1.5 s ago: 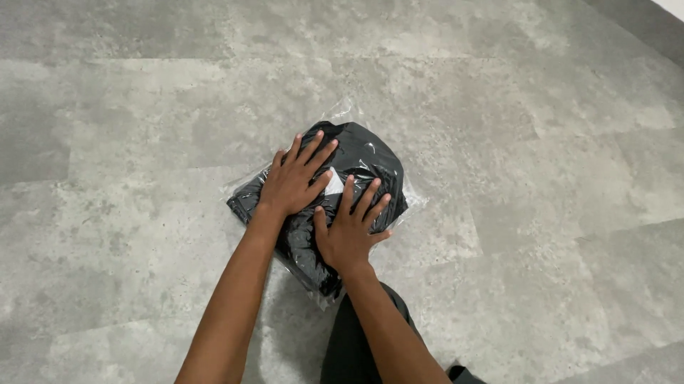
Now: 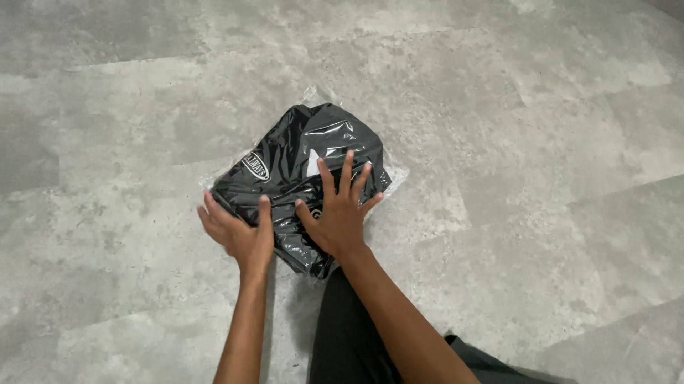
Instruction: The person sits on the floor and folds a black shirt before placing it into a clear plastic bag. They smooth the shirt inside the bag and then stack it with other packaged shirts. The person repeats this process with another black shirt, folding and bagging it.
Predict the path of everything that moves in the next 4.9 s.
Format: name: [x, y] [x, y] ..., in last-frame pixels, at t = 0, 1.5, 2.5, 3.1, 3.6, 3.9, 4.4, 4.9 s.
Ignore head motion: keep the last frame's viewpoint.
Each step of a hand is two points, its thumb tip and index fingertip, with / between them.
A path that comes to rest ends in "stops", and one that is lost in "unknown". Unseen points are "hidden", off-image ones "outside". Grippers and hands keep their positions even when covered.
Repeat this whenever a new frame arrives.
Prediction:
black shirt packed in clear plastic: [305, 183] [364, 143] stops
folded black collared shirt: hidden outside outside outside outside outside [574, 328] [481, 252]
left hand: [266, 199]/[208, 192] [469, 220]/[475, 207] outside outside outside outside [566, 308]/[543, 273] [477, 241]/[453, 215]
right hand: [298, 201]/[321, 159] [475, 249]/[475, 238] outside outside outside outside [652, 347]/[641, 339] [530, 255]/[542, 259]

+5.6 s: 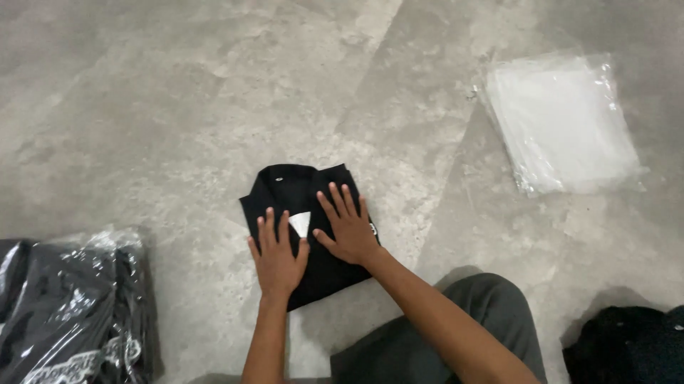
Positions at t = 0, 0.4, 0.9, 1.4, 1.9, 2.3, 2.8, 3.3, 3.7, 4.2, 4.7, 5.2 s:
folded black collared shirt: [310, 237] [302, 209] stops
clear plastic bag: [560, 124] [560, 124] [560, 124] [560, 120] [557, 123] [550, 132] [550, 140] [553, 150] [557, 151] [511, 182] [555, 148] [551, 137]
left hand: [304, 242]/[286, 214] [434, 209]/[440, 202] [527, 215]/[531, 188] [530, 209]/[535, 185] [532, 168]/[527, 161] [517, 153]/[510, 153] [525, 128]/[541, 101] [524, 126]/[528, 100] [517, 101]/[515, 117] [466, 175]/[469, 173] [529, 154]/[515, 124] [510, 138]/[518, 131]
right hand: [315, 233]/[318, 194] [444, 198]/[433, 177] [556, 187]/[557, 182] [601, 171]/[597, 170] [557, 180]/[568, 175] [564, 175]/[573, 178] [591, 178]/[587, 171] [594, 187]/[593, 181] [564, 194]/[568, 174] [468, 227]/[467, 214] [555, 197]/[555, 189] [575, 172]/[575, 167]

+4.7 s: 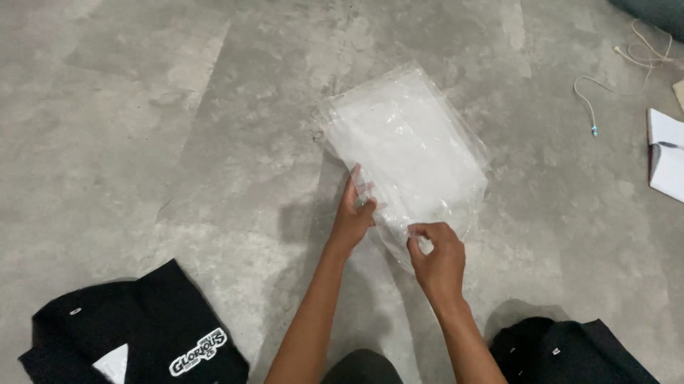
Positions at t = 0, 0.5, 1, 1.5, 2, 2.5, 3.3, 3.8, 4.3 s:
folded black collared shirt: [134, 333] [134, 333] [134, 333] [134, 333] [134, 333] [134, 333] [134, 333] [134, 333] [149, 359]
clear plastic bag: [408, 176] [408, 160] [405, 162] [410, 159] [421, 160] [393, 178] [206, 305] [138, 383] outside
left hand: [373, 199]/[356, 165] [365, 174]/[371, 164] [371, 159]/[375, 144] [376, 154]/[380, 131] [379, 154]/[381, 125] [365, 131]/[376, 130] [121, 383]/[121, 348] outside outside
right hand: [412, 238]/[409, 230] [424, 207]/[422, 202] [419, 212]/[417, 212] [431, 216]/[430, 215] [428, 227]/[430, 227] [390, 259]/[389, 245] outside/[119, 369] [211, 329]/[224, 292] [178, 365]/[195, 349]

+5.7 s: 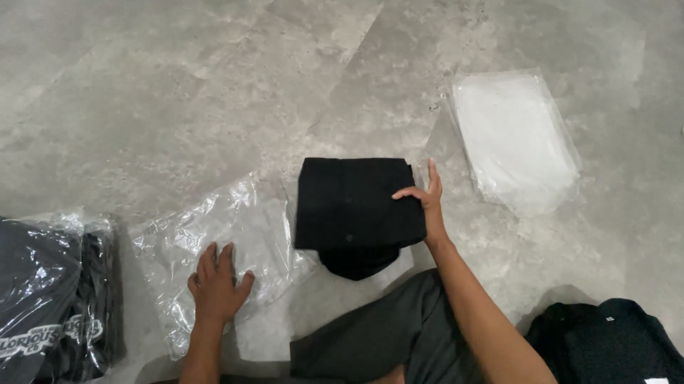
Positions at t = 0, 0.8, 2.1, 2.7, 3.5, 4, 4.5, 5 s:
folded black collared shirt: [358, 211] [357, 212] [349, 220] [366, 215] [351, 219] [330, 215] [330, 227] [341, 223]
clear plastic bag: [222, 261] [221, 256] [247, 272] [219, 226] [221, 225] [217, 228] [215, 218] [213, 223]
left hand: [250, 275]/[230, 247] [270, 265]/[251, 235] [277, 265]/[250, 248] [263, 239]/[258, 214] [271, 282]/[268, 280] [280, 296]/[281, 292] [278, 276]/[278, 273] [285, 275]/[273, 257]
right hand: [397, 198]/[395, 196] [376, 214]/[391, 207] [324, 257]/[351, 189] [362, 250]/[364, 188] [344, 251]/[350, 217] [321, 248]/[329, 208] [320, 257]/[326, 212] [331, 254]/[336, 211]

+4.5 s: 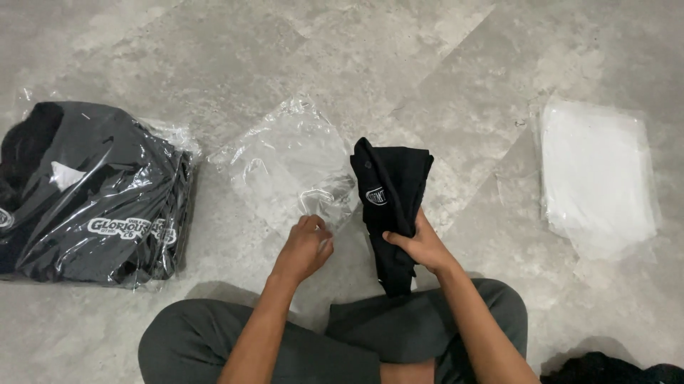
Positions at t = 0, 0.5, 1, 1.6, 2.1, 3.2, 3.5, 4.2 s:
folded black collared shirt: [392, 210] [402, 209] [410, 210] [408, 212] [393, 210] [389, 210] [364, 229] [352, 226]
clear plastic bag: [289, 171] [291, 174] [291, 176] [297, 172] [290, 175] [286, 165] [289, 144] [269, 144]
left hand: [332, 242]/[330, 239] [344, 241]/[335, 222] [341, 233]/[343, 228] [356, 234]/[343, 208] [349, 226]/[349, 225] [325, 217]/[321, 218] [311, 196]/[309, 196] [300, 175]/[300, 176]
right hand: [385, 234]/[398, 194] [393, 234]/[406, 196] [402, 236]/[416, 199] [401, 235]/[416, 197] [388, 229]/[403, 187] [390, 232]/[398, 191] [371, 250]/[370, 208] [354, 236]/[356, 200]

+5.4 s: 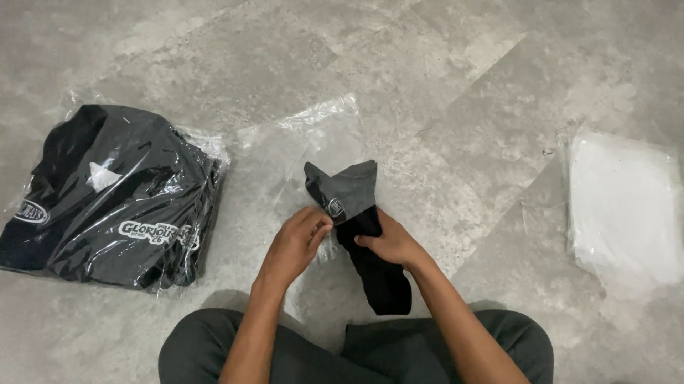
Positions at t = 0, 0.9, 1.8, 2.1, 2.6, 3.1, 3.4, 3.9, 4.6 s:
folded black collared shirt: [357, 229] [345, 216] [308, 160] [312, 159] [317, 166] [320, 165] [318, 159] stops
left hand: [333, 226]/[333, 225] [334, 254]/[311, 233] [331, 242]/[309, 226] [330, 238]/[309, 227] [331, 239]/[307, 227] [333, 241]/[310, 230] [331, 243]/[310, 229] [332, 240]/[303, 232] [331, 242]/[305, 232]
right hand: [350, 236]/[361, 206] [337, 221]/[352, 191] [305, 165]/[322, 126] [302, 147]/[349, 117] [315, 176]/[334, 146] [304, 213]/[318, 155] [288, 198]/[312, 145] [313, 179]/[333, 150] [304, 185]/[326, 155]

